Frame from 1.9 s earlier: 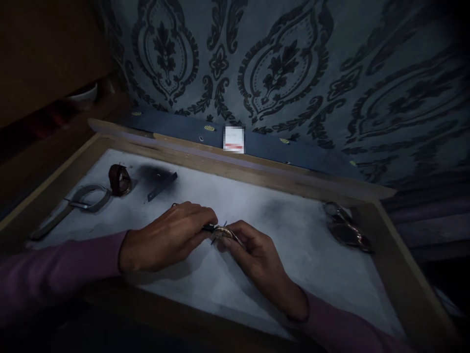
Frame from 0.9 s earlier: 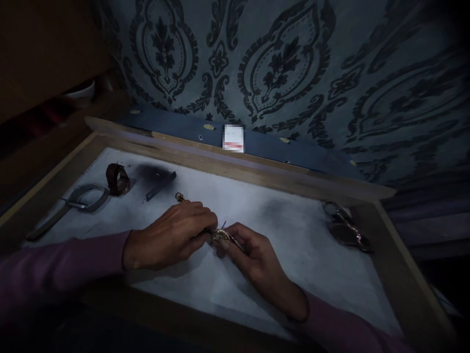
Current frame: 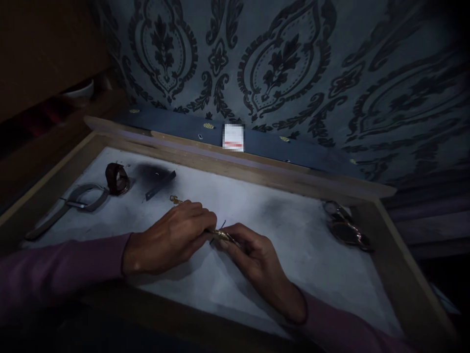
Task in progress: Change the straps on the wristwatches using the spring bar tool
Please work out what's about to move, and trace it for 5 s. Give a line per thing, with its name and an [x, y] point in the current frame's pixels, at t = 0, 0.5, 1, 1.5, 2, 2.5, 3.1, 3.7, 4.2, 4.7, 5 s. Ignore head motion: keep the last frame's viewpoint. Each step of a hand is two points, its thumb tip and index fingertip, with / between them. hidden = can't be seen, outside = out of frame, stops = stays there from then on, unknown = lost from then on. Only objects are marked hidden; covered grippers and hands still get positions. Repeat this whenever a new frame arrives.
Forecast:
left hand: [210, 230]/[210, 239] [211, 231]/[207, 231] [208, 234]/[204, 231] [205, 231]/[200, 233] [213, 232]/[202, 235] [212, 233]/[212, 228] [211, 231]/[210, 231] [212, 236]/[208, 230] [208, 227]/[212, 234] [201, 227]/[205, 236] [204, 230]/[204, 238]
right hand: [220, 240]/[216, 243] [219, 238]/[217, 240] [219, 238]/[218, 242] [219, 238]/[217, 241] [218, 239]/[216, 243] [219, 240]/[215, 241] [220, 236]/[219, 230] [219, 237]/[220, 230] [218, 238]/[220, 232] stops

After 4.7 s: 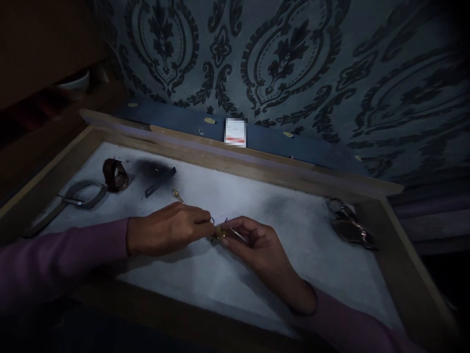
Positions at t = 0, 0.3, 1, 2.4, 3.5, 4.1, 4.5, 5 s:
gold wristwatch: [221, 232] [223, 233] [221, 238] [222, 236] [223, 238] [225, 237] [225, 237] [227, 244]
dark watch strap with gold clasp: [208, 234] [206, 235] [204, 237] [199, 242] [199, 243] [197, 255] stops
left hand: [202, 225]/[206, 234] [205, 227]/[205, 236] [204, 226]/[204, 237] [209, 230]/[207, 239] [208, 233]/[207, 244] [211, 225]/[215, 230] [219, 232]/[208, 239] [215, 232]/[208, 241]
right hand: [218, 240]/[221, 231] [217, 242]/[220, 233] [215, 246]/[216, 236] [215, 244]/[212, 238] [214, 243]/[211, 243] [217, 246]/[220, 234] [216, 248]/[220, 233] [217, 253]/[221, 246]

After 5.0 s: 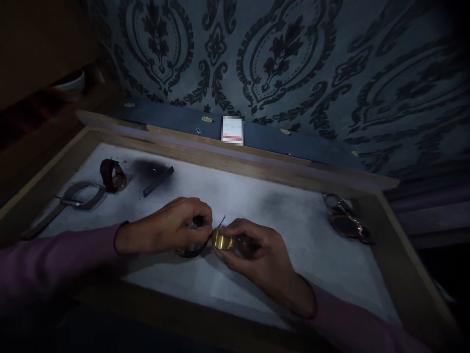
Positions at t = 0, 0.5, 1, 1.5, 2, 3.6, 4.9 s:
gold wristwatch: [224, 241] [227, 234] [227, 228] [226, 232] [228, 231] [222, 243] [213, 242]
dark watch strap with gold clasp: [195, 251] [205, 240] [209, 231] [207, 232] [201, 225] [201, 236] [188, 241]
left hand: [213, 230]/[205, 238] [214, 250]/[213, 233] [209, 230]/[212, 238] [210, 238]/[212, 237] [212, 234]/[213, 242] [211, 254]/[206, 241] [206, 258]/[203, 237]
right hand: [214, 251]/[218, 243] [216, 240]/[220, 233] [217, 234]/[219, 231] [216, 238]/[220, 236] [222, 233]/[223, 232] [235, 221]/[222, 242] unknown

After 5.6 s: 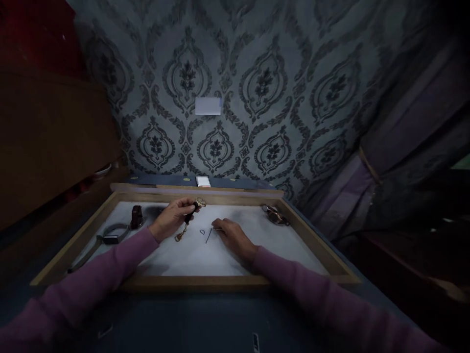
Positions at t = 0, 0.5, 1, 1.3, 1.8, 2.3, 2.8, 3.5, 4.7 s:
gold wristwatch: [200, 203] [204, 203] [217, 197] [211, 209] [213, 218] [213, 217] [211, 215] [213, 223] [214, 229]
dark watch strap with gold clasp: [189, 216] [194, 215] [211, 210] [205, 219] [204, 225] [205, 224] [202, 223] [203, 229] [208, 235]
left hand: [198, 207]/[196, 206] [201, 207]/[199, 205] [212, 203]/[211, 201] [208, 212]/[208, 211] [208, 217]/[209, 218] [208, 216]/[209, 217] [207, 215]/[205, 216] [209, 222]/[208, 224] [213, 227]/[212, 229]
right hand: [218, 230]/[210, 228] [219, 231]/[212, 230] [214, 209]/[200, 226] [213, 214]/[209, 213] [219, 222]/[213, 210] [220, 219]/[217, 210] [218, 223]/[214, 216] [217, 224]/[212, 215] [216, 235]/[206, 227]

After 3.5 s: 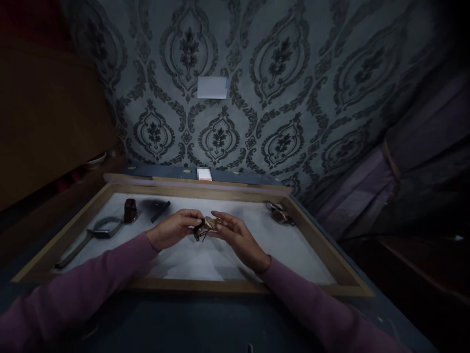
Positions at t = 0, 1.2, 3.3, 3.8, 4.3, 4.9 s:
gold wristwatch: [209, 223] [211, 229] [289, 230] [288, 228] [295, 230] [297, 229]
right hand: [214, 224]/[210, 213] [213, 235]/[202, 226] [283, 222]/[281, 216] [288, 227]/[287, 221] [294, 230]/[293, 225] [305, 238]/[294, 226]

